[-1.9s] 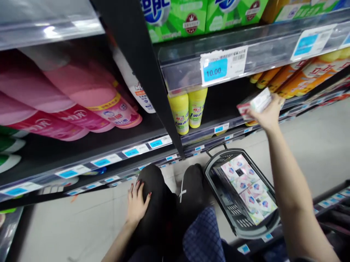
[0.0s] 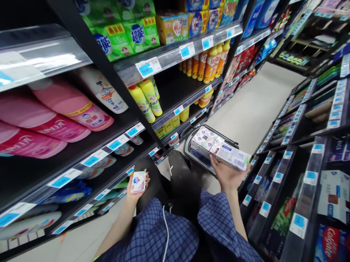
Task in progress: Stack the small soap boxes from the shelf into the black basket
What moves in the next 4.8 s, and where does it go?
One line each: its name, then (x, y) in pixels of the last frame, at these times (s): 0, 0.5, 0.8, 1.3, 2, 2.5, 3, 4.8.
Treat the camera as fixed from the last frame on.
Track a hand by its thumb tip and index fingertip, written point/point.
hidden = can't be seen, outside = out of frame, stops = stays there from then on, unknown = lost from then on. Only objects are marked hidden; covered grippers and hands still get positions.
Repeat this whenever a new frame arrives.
white and green soap multipack: (232, 156) (238, 156) (228, 154) (227, 152) stops
white and pink soap multipack: (138, 182) (139, 181) (140, 181) (140, 182) (139, 181) (149, 178) (183, 159) (231, 145)
left hand: (134, 175)/(144, 169) (134, 174)/(144, 169) (135, 176)/(145, 169) (134, 173)/(146, 169) (133, 174)/(145, 169) (146, 170)/(154, 167) (173, 169)/(178, 142) (146, 181)/(134, 181)
right hand: (254, 165)/(233, 148) (232, 161)/(240, 154) (225, 163)/(231, 151) (222, 161)/(228, 150) (223, 162)/(228, 150) (236, 159)/(241, 158) (182, 173)/(190, 149) (232, 150)/(234, 144)

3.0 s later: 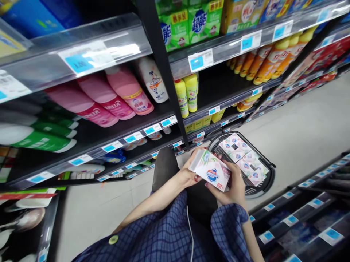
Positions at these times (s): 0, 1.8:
white and pink soap multipack: (210, 170) (266, 165)
left hand: (199, 180)/(208, 148) (165, 170)/(156, 166)
right hand: (205, 184)/(220, 161) (266, 172)/(270, 166)

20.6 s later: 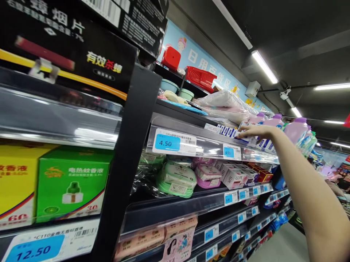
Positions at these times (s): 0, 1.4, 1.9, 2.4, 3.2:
white and blue soap multipack: (232, 132) (230, 125) (221, 227) outside outside
right hand: (235, 136)/(238, 133) (234, 131)/(225, 126) unknown

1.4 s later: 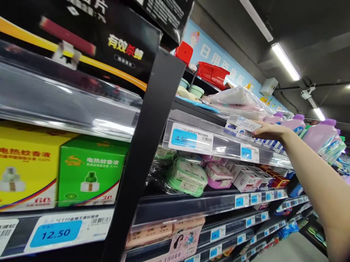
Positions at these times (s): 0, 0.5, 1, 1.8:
white and blue soap multipack: (244, 124) (230, 232) outside outside

